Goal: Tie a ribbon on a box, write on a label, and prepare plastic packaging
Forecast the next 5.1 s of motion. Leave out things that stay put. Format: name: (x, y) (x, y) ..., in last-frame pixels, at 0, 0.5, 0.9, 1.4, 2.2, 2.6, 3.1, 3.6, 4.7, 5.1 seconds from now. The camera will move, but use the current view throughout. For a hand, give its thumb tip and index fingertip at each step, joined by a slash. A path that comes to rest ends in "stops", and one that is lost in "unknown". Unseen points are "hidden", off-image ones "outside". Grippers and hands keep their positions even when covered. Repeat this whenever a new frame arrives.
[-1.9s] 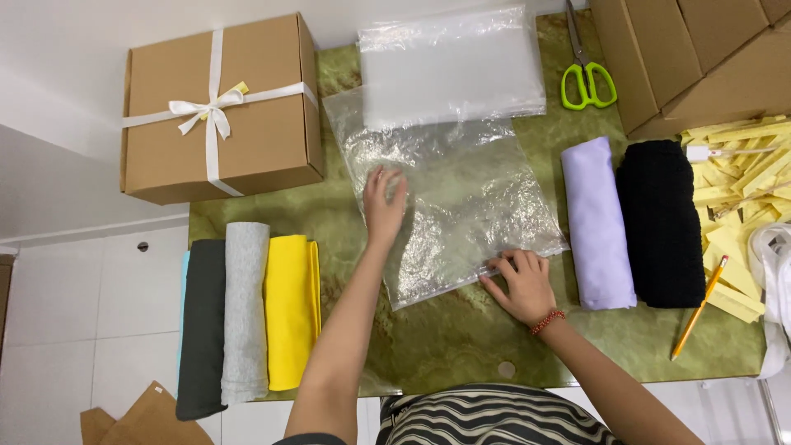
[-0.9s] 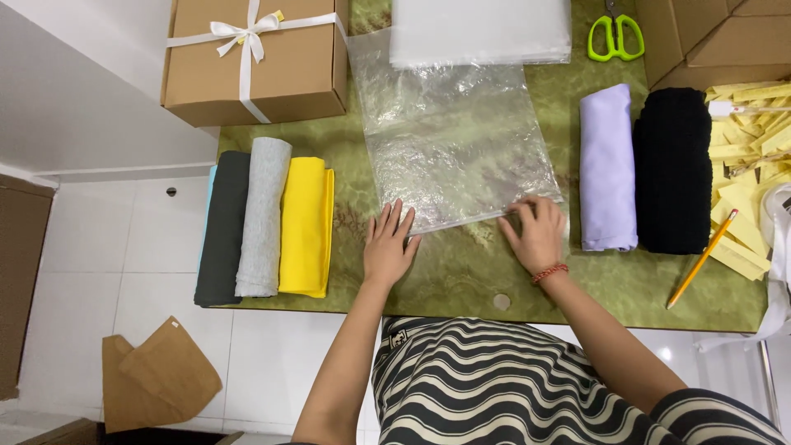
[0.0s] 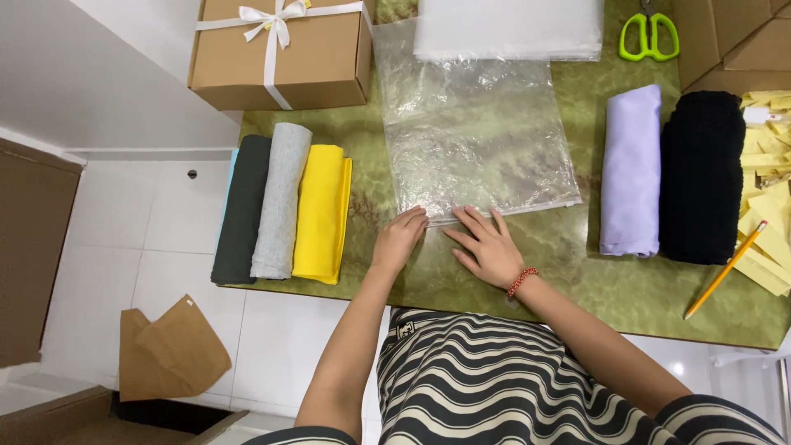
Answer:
rolled light grey cloth: (281, 200) (281, 200) (281, 200) (281, 200) (281, 200) (277, 196) (271, 181) (456, 171) (533, 224) (528, 227)
left hand: (425, 223)/(428, 220) (421, 223)/(422, 219) (439, 205)/(433, 179) (442, 200)/(423, 169) (338, 180)/(323, 160) (293, 200)/(269, 179) (292, 191)/(258, 178) (457, 187)/(437, 157) (444, 234)/(447, 218) (434, 223)/(438, 222)
right hand: (451, 250)/(443, 231) (514, 216)/(534, 184) (513, 227)/(537, 189) (498, 249)/(497, 226) (504, 237)/(511, 205) (506, 238)/(511, 213) (508, 232)/(506, 228) (492, 159)/(436, 167) (515, 219)/(529, 205) (517, 224)/(524, 208)

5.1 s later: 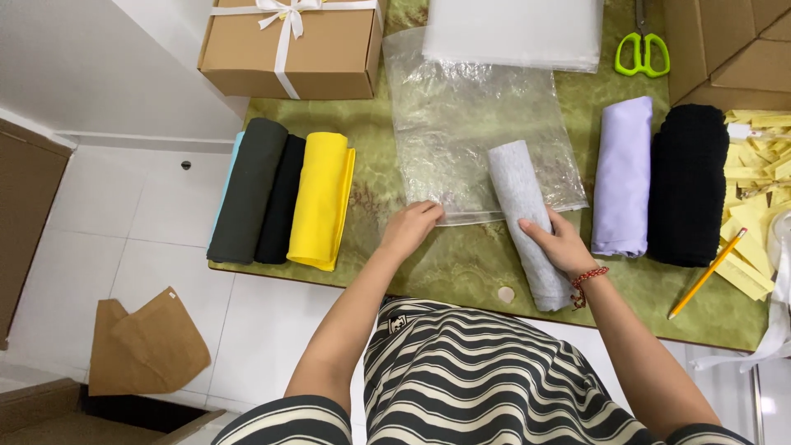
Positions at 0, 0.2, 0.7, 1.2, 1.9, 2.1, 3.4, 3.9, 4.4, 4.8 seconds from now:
clear plastic zip bag: (476, 130) (476, 124) (481, 118) (495, 131) (493, 135) (489, 130) (508, 180) stops
rolled light grey cloth: (529, 225) (521, 234) (515, 227) (508, 147) (497, 151) (491, 142) (506, 143) (500, 138) (490, 87) (489, 89)
left hand: (436, 219)/(440, 219) (422, 211)/(438, 202) (430, 204)/(444, 166) (447, 218)/(473, 198) (451, 196)/(419, 197) (454, 194)/(424, 195) (439, 203)/(433, 212) (427, 203)/(426, 213) (423, 217)/(421, 229) (427, 222)/(423, 232)
right hand: (518, 222)/(525, 209) (513, 238)/(515, 219) (504, 205)/(510, 198) (510, 135)/(523, 126) (481, 198)/(482, 172) (479, 195)/(462, 180) (551, 200)/(559, 166) (478, 179)/(475, 147) (482, 131)/(469, 97) (500, 147)/(517, 112)

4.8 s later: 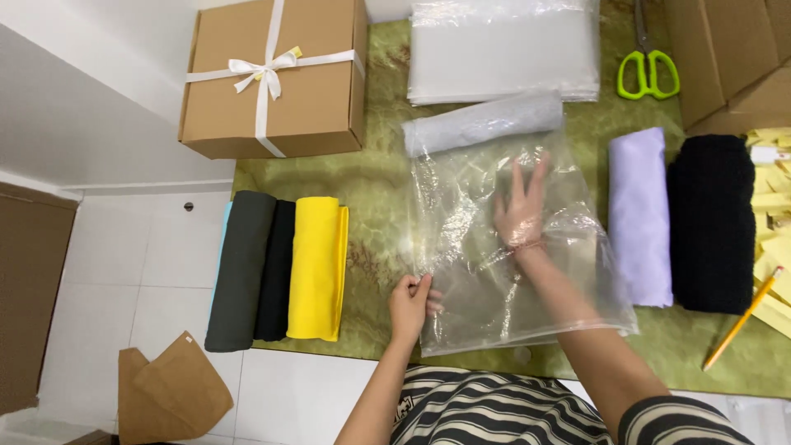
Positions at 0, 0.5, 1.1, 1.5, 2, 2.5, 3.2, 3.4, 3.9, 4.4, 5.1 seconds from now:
clear plastic zip bag: (507, 229) (499, 232) (515, 247) (502, 222) (487, 212) (489, 219) (488, 225) (487, 227) (483, 227) (489, 231) (482, 235)
left hand: (429, 277)/(426, 287) (417, 272)/(420, 279) (446, 204)/(425, 180) (457, 194)/(439, 166) (444, 186)/(430, 156) (452, 230)/(434, 206) (441, 301)/(443, 272) (538, 330)/(543, 321) (585, 351)/(588, 339) (506, 349)/(504, 344) (438, 348)/(434, 341)
right hand: (499, 192)/(514, 156) (541, 341)/(563, 278) (560, 174)/(565, 148) (495, 173)/(496, 154) (443, 195)/(438, 171) (531, 207)/(547, 184) (584, 323)/(582, 303) (600, 339)/(604, 326) (596, 338)/(602, 339) (594, 343)/(605, 343) (455, 337)/(448, 306)

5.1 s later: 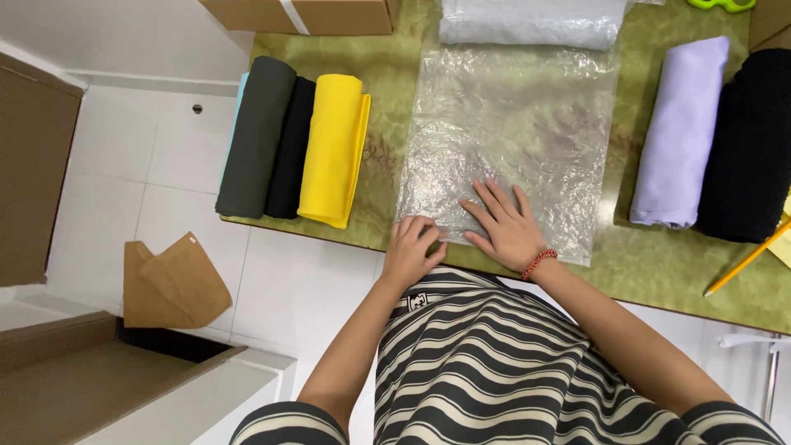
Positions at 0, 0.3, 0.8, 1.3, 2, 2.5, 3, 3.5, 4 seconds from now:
clear plastic zip bag: (509, 130) (509, 126) (513, 119) (509, 133) (507, 144) (517, 85) (524, 37) outside (524, 56)
rolled light grey cloth: (531, 21) (531, 21) (531, 21) (531, 21) (531, 21) (523, 29) (521, 32) (529, 1) (519, 38)
left hand: (443, 244)/(440, 237) (383, 228)/(387, 225) (443, 182)/(437, 167) (424, 121)/(408, 102) (419, 124)/(415, 127) (402, 25)/(407, 27) outside outside (408, 64)/(412, 67)
right hand: (463, 231)/(461, 200) (466, 234)/(465, 201) (513, 172)/(523, 145) (601, 117)/(614, 107) (597, 125)/(599, 130) (659, 24)/(652, 35) outside outside (644, 79)/(637, 89)

